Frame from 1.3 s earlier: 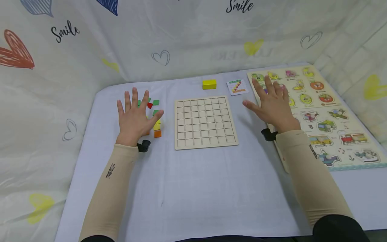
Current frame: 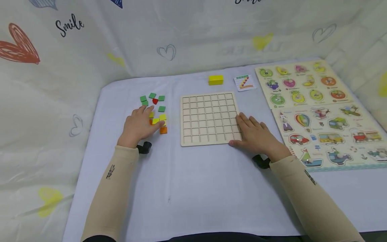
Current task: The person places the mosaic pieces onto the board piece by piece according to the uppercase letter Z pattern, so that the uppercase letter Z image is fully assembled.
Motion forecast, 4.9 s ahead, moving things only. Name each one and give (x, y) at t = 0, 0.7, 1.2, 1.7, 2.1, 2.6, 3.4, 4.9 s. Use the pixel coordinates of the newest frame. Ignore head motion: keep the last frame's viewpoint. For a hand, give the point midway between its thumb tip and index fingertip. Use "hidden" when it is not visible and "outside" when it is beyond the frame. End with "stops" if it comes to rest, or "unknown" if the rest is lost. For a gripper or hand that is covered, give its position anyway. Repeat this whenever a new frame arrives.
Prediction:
green square tile: (162, 109) (164, 108) (165, 107) (183, 101) (191, 100) stops
green square tile: (161, 98) (161, 98) (161, 98) (161, 98) (161, 98) (161, 98) hidden (199, 97)
left hand: (162, 114) (168, 109) (170, 110) (189, 103) (197, 101) (201, 100) (177, 94) (205, 100)

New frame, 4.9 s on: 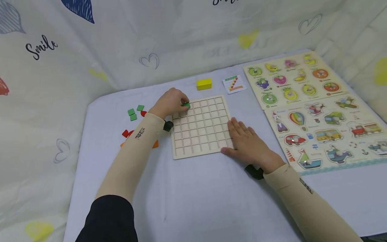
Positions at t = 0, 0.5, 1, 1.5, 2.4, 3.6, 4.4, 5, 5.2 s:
green square tile: (133, 117) (133, 117) (132, 117) (131, 117) (146, 114) (197, 104) stops
left hand: (193, 106) (196, 106) (169, 106) (139, 117) (151, 115) (203, 106) (172, 102) (141, 108) (142, 108)

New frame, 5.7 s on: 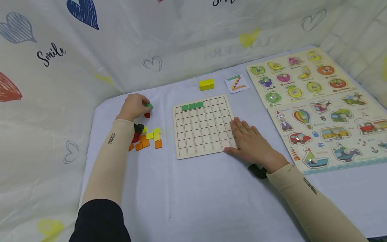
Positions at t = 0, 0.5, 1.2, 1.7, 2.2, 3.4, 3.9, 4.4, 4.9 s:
green square tile: (149, 106) (185, 101) (207, 102) stops
green square tile: (135, 113) (135, 113) (135, 113) (135, 113) hidden (136, 111) (152, 104) (189, 101) (212, 101)
left hand: (154, 107) (190, 101) (213, 102) (204, 102) (163, 106) (140, 113) (156, 106) (195, 101) (217, 103)

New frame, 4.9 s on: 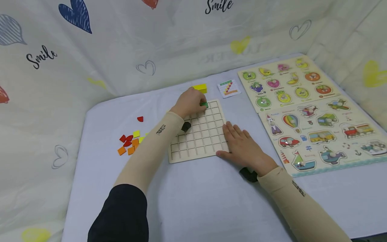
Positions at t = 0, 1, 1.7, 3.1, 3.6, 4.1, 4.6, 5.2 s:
red quarter-circle tile: (140, 119) hidden (137, 121) (164, 111) (203, 110) (209, 111) stops
left hand: (209, 106) (174, 105) (139, 120) (170, 113) (209, 112) (214, 112) (213, 113) (182, 116)

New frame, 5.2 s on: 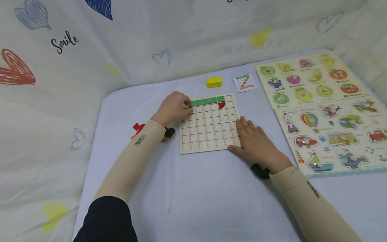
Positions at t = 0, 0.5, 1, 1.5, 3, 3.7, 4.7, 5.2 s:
yellow square tile: (151, 122) (150, 122) (150, 122) (173, 113) (215, 106) stops
left hand: (196, 108) (161, 120) (155, 123) (179, 114) (219, 109) (167, 116) (139, 126) (143, 124)

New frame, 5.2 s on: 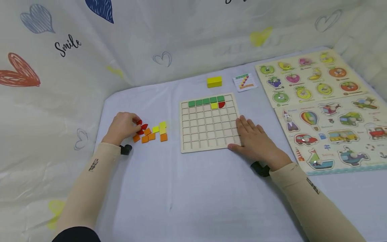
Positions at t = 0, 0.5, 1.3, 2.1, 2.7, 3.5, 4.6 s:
red quarter-circle tile: (139, 122) (168, 116) (214, 112) stops
yellow square tile: (163, 125) (163, 125) (163, 125) (163, 125) (161, 125) (159, 125) (193, 116)
left hand: (145, 124) (174, 117) (220, 113) (222, 113) (189, 117) (164, 126) (198, 117)

